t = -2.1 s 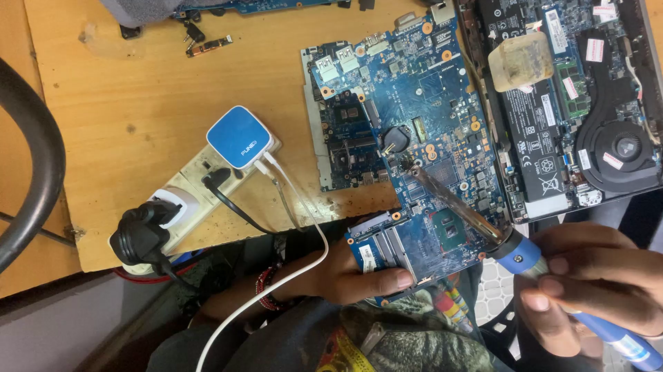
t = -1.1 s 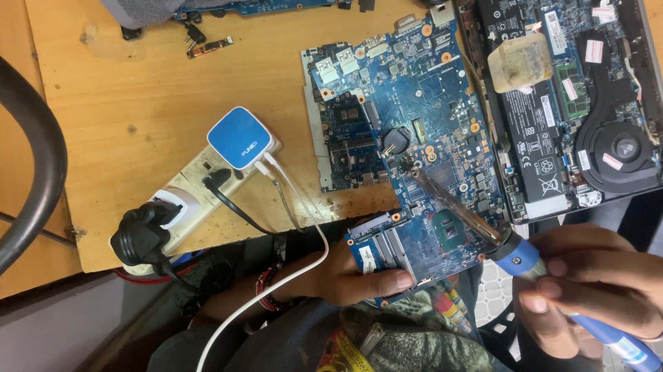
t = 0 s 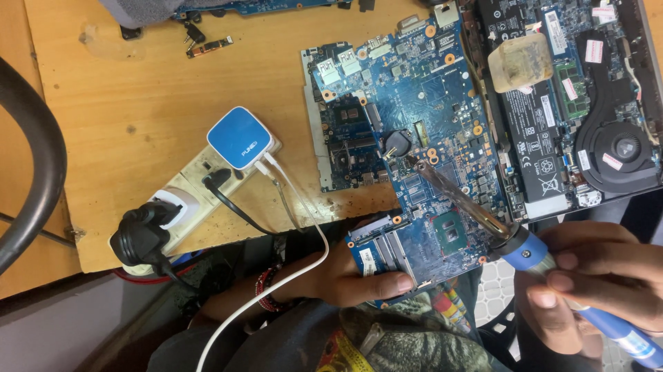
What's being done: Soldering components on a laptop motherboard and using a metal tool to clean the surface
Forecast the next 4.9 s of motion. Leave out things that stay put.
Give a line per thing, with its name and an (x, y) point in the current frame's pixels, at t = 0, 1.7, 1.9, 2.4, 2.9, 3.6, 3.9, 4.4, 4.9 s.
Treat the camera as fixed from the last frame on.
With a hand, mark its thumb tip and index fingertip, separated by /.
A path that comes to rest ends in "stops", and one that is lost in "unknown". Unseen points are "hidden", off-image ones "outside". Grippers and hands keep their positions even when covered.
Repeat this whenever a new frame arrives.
blue-handled soldering iron: (526, 252) (543, 257) (541, 258) (518, 261) (505, 263) (505, 260) (528, 255) (544, 248) (543, 248)
left hand: (405, 280)/(444, 247) (409, 278)/(447, 259) (410, 278)/(441, 254) (412, 276)/(395, 276) (410, 280)/(445, 267) (406, 279)/(443, 255) (406, 277)/(443, 257) (406, 276)/(432, 235) (408, 278)/(441, 255)
right hand: (543, 288)/(555, 271) (570, 286)/(560, 291) (559, 302)/(569, 256) (528, 295)/(549, 291) (509, 300)/(525, 297) (510, 296)/(525, 294) (536, 294)/(556, 272) (588, 300)/(575, 247) (582, 279)/(582, 230)

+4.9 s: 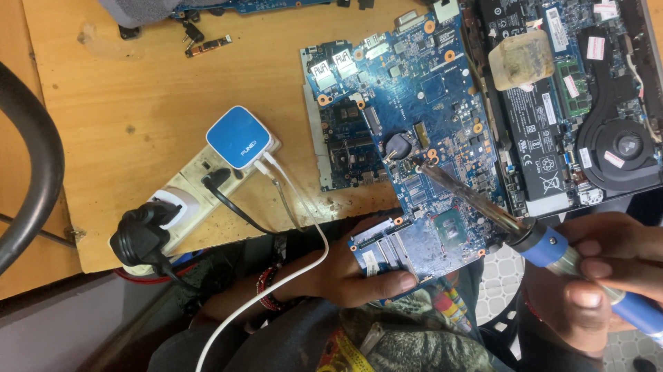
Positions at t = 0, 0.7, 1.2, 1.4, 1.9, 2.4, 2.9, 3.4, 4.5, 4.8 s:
blue-handled soldering iron: (547, 248) (550, 242) (554, 241) (560, 239) (562, 239) (562, 240) (562, 244) (557, 248) (555, 259) (560, 260)
left hand: (411, 279)/(445, 256) (412, 275)/(434, 234) (412, 277)/(443, 228) (414, 277)/(447, 244) (412, 276)/(440, 241) (412, 277)/(442, 244) (410, 280)/(440, 245) (410, 278)/(435, 243) (410, 278)/(438, 236) (412, 280)/(444, 246)
right hand: (586, 279)/(586, 230) (603, 283)/(600, 278) (609, 280)/(606, 279) (617, 278)/(616, 278) (618, 276)/(617, 274) (618, 279)/(614, 274) (623, 287)/(616, 278) (617, 288)/(607, 278) (610, 300)/(596, 292) (616, 312)/(607, 308)

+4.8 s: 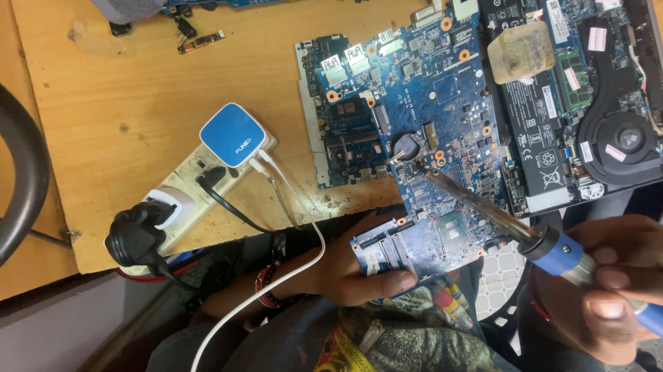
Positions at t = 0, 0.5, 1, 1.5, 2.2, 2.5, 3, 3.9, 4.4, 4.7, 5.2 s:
left hand: (411, 278)/(444, 243) (409, 279)/(432, 230) (408, 276)/(429, 230) (409, 277)/(437, 231) (410, 278)/(437, 234) (410, 277)/(435, 234) (406, 276)/(433, 226) (407, 276)/(430, 224) (408, 276)/(426, 215) (409, 274)/(432, 219) (407, 273)/(423, 225)
right hand: (618, 308)/(609, 303) (619, 316)/(612, 306) (616, 309)/(611, 305) (618, 307)/(609, 306) (623, 319)/(607, 314) (621, 315)/(607, 309) (636, 320)/(638, 263) (633, 311)/(610, 298) (623, 313)/(609, 308) (621, 316)/(609, 307) (618, 315)/(611, 313)

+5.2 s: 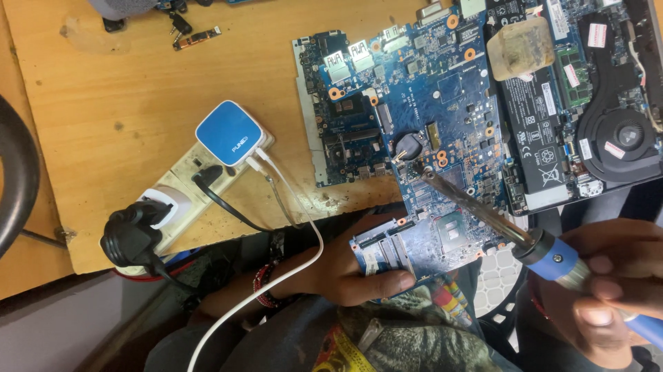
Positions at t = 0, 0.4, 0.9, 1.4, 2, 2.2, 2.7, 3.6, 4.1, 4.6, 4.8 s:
blue-handled soldering iron: (555, 261) (555, 261) (552, 261) (550, 260) (552, 261) (557, 260) (563, 257) (559, 247) (560, 241) (539, 251) (532, 253)
left hand: (405, 277)/(421, 228) (402, 279)/(409, 213) (402, 279)/(408, 211) (402, 279)/(412, 212) (404, 279)/(414, 212) (401, 280)/(407, 212) (407, 278)/(434, 234) (402, 280)/(407, 212) (407, 279)/(431, 231) (405, 278)/(429, 245) (405, 276)/(435, 245)
right hand: (616, 317)/(608, 314) (620, 322)/(602, 304) (614, 317)/(598, 298) (596, 273)/(600, 253) (612, 311)/(597, 295) (618, 310)/(598, 297) (627, 317)/(607, 306) (613, 272)/(598, 275) (624, 283)/(614, 278) (595, 284)/(583, 277) (559, 297)/(562, 251)

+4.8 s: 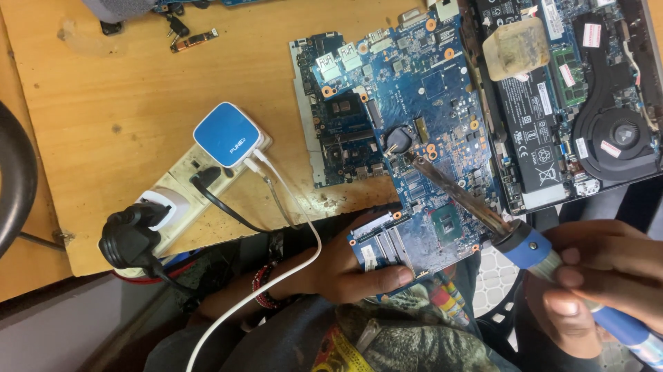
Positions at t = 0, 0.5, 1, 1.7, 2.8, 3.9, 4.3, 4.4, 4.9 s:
blue-handled soldering iron: (530, 251) (538, 242) (539, 243) (543, 242) (547, 242) (543, 239) (542, 241) (554, 244) (561, 243)
left hand: (404, 274)/(434, 243) (404, 267)/(418, 228) (406, 268)/(427, 223) (408, 273)/(443, 248) (408, 273)/(438, 232) (403, 270)/(422, 221) (404, 269)/(419, 234) (404, 269)/(425, 228) (404, 270)/(430, 219)
right hand: (558, 294)/(560, 248) (586, 277)/(574, 262) (594, 277)/(584, 274) (603, 281)/(586, 272) (597, 289)/(597, 266) (610, 276)/(587, 266) (604, 287)/(594, 270) (617, 298)/(606, 283) (623, 295)/(613, 283)

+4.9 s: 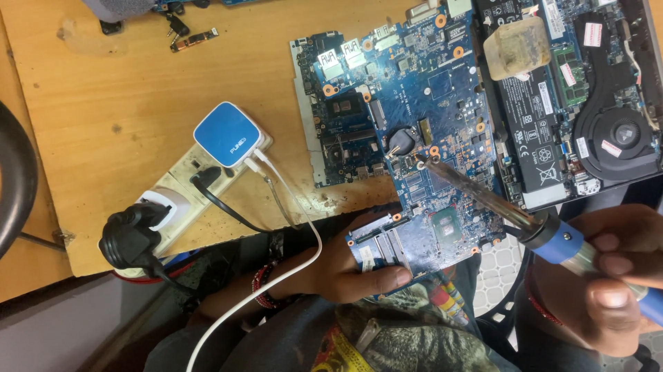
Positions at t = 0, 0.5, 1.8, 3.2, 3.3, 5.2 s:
blue-handled soldering iron: (560, 244) (556, 245) (562, 249) (550, 245) (546, 246) (559, 252)
left hand: (404, 271)/(430, 221) (402, 276)/(415, 212) (408, 275)/(442, 239) (408, 273)/(428, 224) (405, 274)/(421, 217) (401, 271)/(417, 213)
right hand: (623, 297)/(613, 285) (619, 294)/(603, 288) (624, 304)/(609, 292) (616, 289)/(598, 282) (613, 286)/(594, 279) (614, 285)/(605, 272)

